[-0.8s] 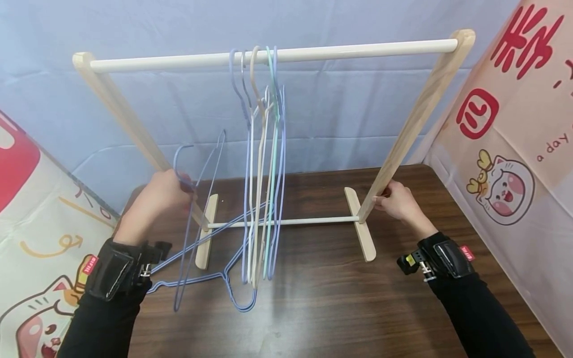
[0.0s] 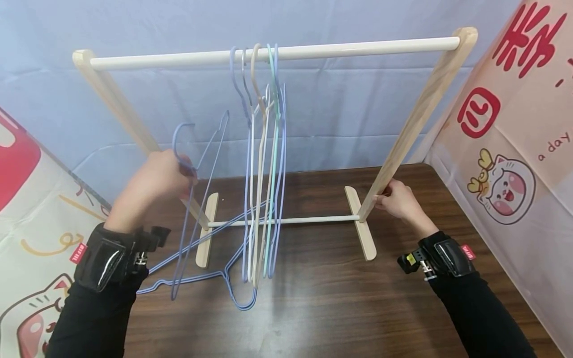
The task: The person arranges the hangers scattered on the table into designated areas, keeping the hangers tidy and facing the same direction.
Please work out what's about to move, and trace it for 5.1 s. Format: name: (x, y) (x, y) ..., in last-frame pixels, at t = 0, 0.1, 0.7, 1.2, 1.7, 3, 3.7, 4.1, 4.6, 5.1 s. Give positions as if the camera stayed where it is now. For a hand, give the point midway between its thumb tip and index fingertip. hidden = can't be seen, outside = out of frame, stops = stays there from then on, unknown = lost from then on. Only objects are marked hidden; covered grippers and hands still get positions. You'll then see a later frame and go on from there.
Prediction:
blue wire hanger: (200, 203) (201, 201) (204, 186) (206, 177) (207, 170) (224, 169) (233, 169) (237, 170) (242, 172) (243, 173)
left hand: (202, 180) (202, 177) (209, 159) (212, 149) (214, 139) (236, 129) (241, 129) (245, 128) (250, 129) (252, 129)

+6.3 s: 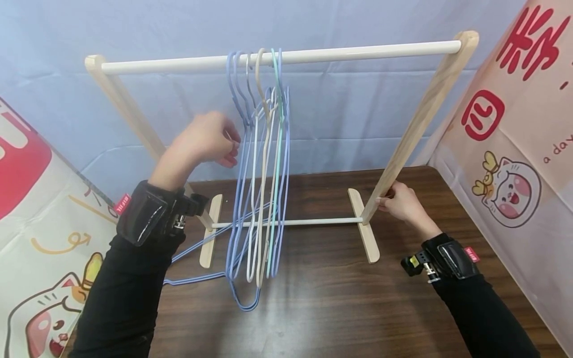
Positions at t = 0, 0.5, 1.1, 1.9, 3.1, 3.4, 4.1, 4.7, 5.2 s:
left hand: (243, 148) (236, 158) (226, 175) (225, 206) (225, 252) (226, 261) (226, 268) stops

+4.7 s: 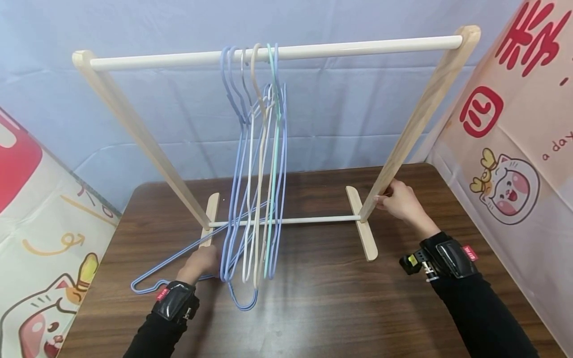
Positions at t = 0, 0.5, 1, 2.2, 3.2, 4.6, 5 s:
blue wire hanger: (201, 239) (202, 238) (202, 238) (214, 233) (205, 236) hidden (199, 235)
left hand: (223, 270) (223, 270) (224, 267) (216, 243) (207, 235) unknown

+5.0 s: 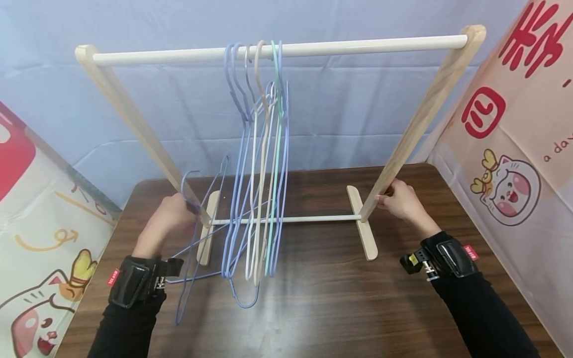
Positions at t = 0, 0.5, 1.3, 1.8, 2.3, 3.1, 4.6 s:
blue wire hanger: (201, 233) (201, 226) (201, 211) (201, 203) (201, 192) (205, 173) (218, 165)
left hand: (202, 220) (201, 211) (201, 198) (202, 189) (201, 181) (208, 154) (226, 133)

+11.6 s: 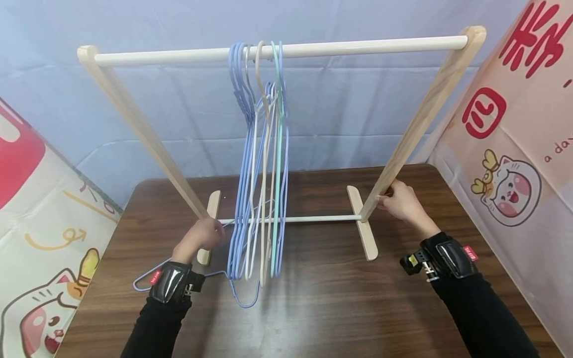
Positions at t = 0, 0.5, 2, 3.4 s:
left hand: (226, 240) (227, 257) (225, 273) (219, 253)

